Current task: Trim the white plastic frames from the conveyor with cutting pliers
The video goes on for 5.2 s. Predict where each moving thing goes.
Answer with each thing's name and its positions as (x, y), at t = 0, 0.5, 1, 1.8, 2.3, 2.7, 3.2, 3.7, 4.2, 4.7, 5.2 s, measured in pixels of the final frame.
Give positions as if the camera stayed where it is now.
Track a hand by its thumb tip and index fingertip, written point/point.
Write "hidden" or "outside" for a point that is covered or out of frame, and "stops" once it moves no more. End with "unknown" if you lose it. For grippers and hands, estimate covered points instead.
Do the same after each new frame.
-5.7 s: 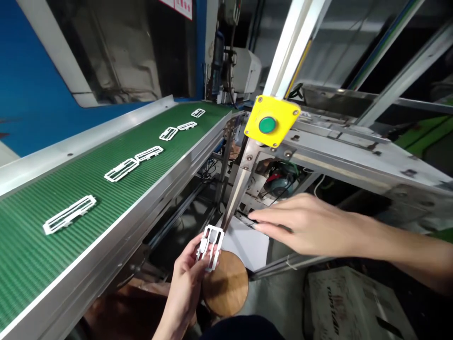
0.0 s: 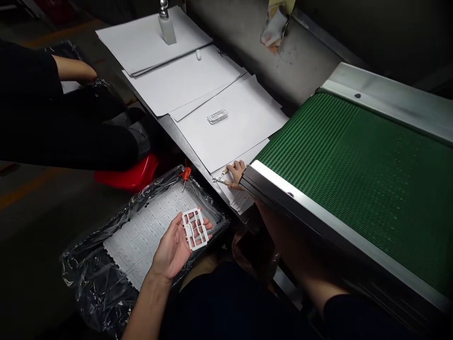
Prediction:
white plastic frame: (195, 229) (192, 232) (213, 243) (258, 280) (265, 322) (269, 339) outside outside outside (263, 316) (270, 330)
cutting pliers with beige handles: hidden (222, 185) (249, 250) (278, 293) outside outside (292, 332) (295, 339) (296, 319) (301, 325) (304, 332)
left hand: (185, 215)/(200, 210) (181, 219)/(197, 212) (204, 227)/(220, 222) (263, 264)/(260, 254) (270, 307)/(269, 304) (275, 313)/(269, 319) (282, 326)/(269, 331) (280, 329)/(270, 335) (281, 325)/(273, 324) (273, 291)/(285, 295) (281, 299)/(290, 317)

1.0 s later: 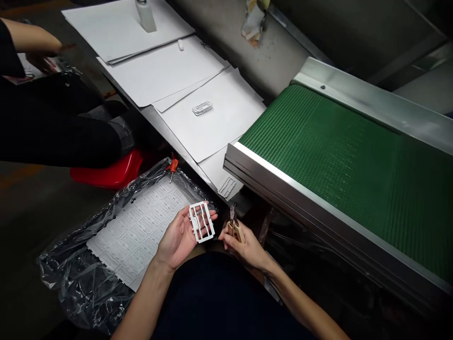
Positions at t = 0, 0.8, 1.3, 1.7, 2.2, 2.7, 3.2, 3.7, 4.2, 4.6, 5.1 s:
white plastic frame: (202, 222) (243, 248) (249, 281) (252, 294) (256, 307) (254, 312) (254, 306) (248, 279) (253, 288) (254, 290) (258, 281)
cutting pliers with beige handles: (234, 225) (259, 256) (237, 301) (244, 318) (273, 288) (274, 291) (276, 277) (280, 283) (282, 287) (287, 289) (395, 278)
left hand: (192, 208)/(208, 203) (246, 233)/(245, 227) (253, 268)/(253, 267) (258, 273)/(253, 279) (263, 281)/(252, 287) (261, 283)/(253, 290) (262, 280)/(256, 282) (256, 257)/(267, 261) (262, 262)/(271, 277) (262, 262)/(274, 280) (264, 254)/(282, 269)
right hand: (224, 235)/(225, 234) (250, 262)/(253, 256) (249, 310)/(248, 302) (257, 328)/(256, 311) (290, 305)/(281, 287) (292, 304)/(288, 294) (297, 294)/(291, 290) (287, 295)/(287, 286) (293, 302)/(291, 292) (295, 301)/(295, 298) unknown

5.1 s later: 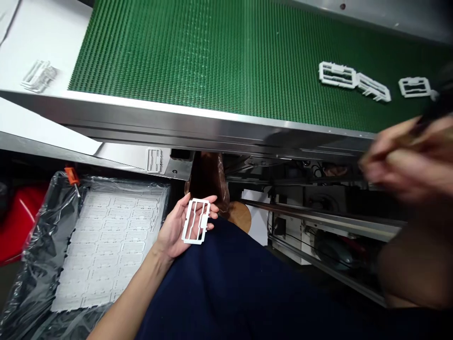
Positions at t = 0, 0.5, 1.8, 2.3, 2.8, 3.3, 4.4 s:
white plastic frame: (338, 75) (338, 75) (311, 136) (220, 209) (219, 210) (220, 211) (216, 211)
cutting pliers with beige handles: (285, 146) (360, 66) (418, 80) (243, 192) (245, 188) (240, 189) (235, 190)
left hand: (192, 197)/(215, 198) (190, 198)/(212, 197) (198, 197)/(204, 198) (203, 198)/(206, 200) (208, 196)/(204, 201) (210, 199)/(205, 201) (209, 200)/(204, 202)

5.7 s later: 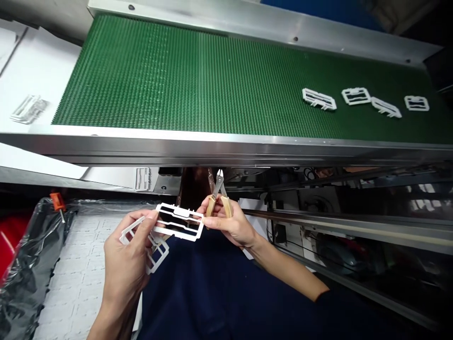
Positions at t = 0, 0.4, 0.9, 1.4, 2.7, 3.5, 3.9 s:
white plastic frame: (145, 244) (150, 242) (160, 238) (165, 231) (156, 227) (180, 240) (182, 239)
white plastic frame: (178, 222) (177, 223) (178, 224) (178, 219) (190, 234) (200, 258) (201, 261)
cutting pliers with beige handles: (219, 193) (214, 195) (205, 208) (199, 218) (207, 211) (218, 234) (220, 235)
left hand: (159, 212)/(155, 214) (162, 212)/(158, 214) (171, 212)/(166, 214) (177, 212)/(170, 210) (178, 221)/(179, 229) (197, 237)/(195, 248) (200, 237)/(195, 249)
right hand: (205, 223)/(204, 206) (199, 228)/(199, 211) (189, 240)/(192, 217) (186, 236)/(187, 212) (199, 231)/(201, 223) (234, 236)/(225, 226) (235, 235)/(230, 227)

